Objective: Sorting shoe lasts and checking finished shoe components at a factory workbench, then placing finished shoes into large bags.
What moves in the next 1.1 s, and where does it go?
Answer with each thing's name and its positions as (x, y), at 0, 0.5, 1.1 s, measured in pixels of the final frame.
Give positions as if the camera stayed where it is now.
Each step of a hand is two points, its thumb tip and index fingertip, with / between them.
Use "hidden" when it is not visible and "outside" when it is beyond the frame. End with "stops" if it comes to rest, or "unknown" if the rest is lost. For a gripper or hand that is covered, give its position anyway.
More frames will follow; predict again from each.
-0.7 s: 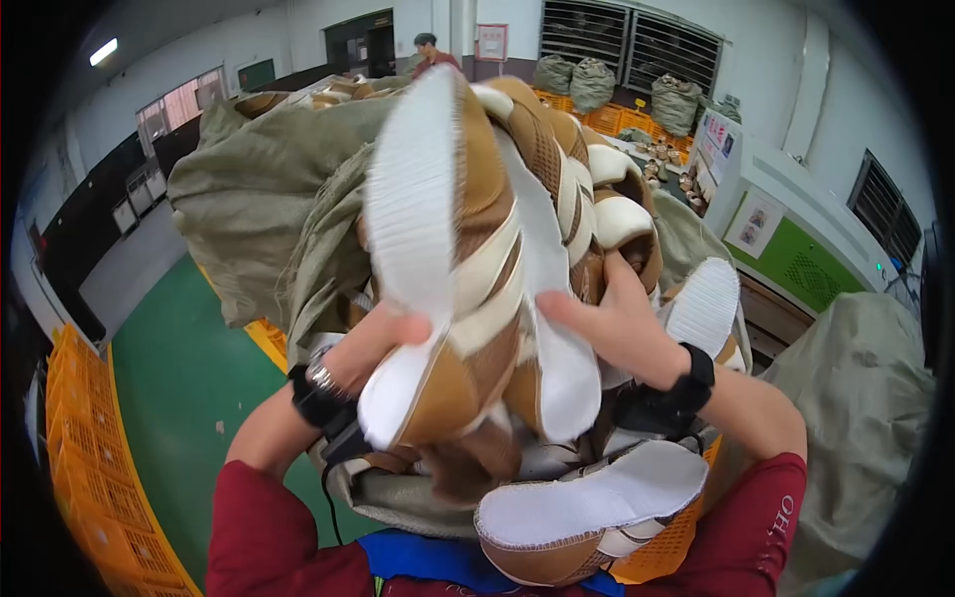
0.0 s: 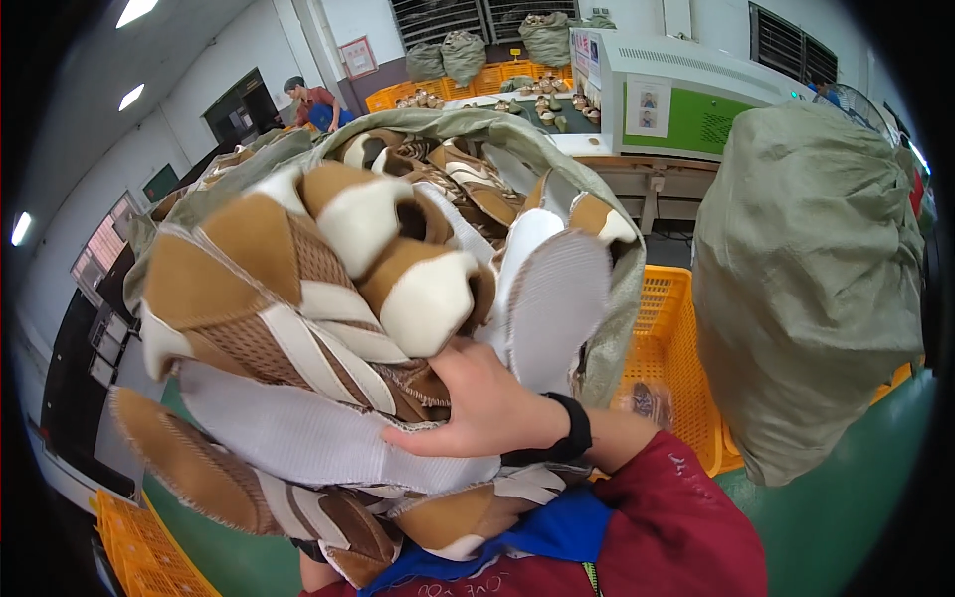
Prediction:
bunch of brown and white shoe uppers: (313, 336) (326, 324) (365, 310)
single brown and white shoe upper: (477, 507) (477, 507) (664, 437)
left hand: (267, 447)/(300, 415) (282, 484)/(315, 456) (283, 479)/(313, 452)
right hand: (392, 433)/(393, 338) (407, 398)/(428, 305) (637, 381)/(621, 344)

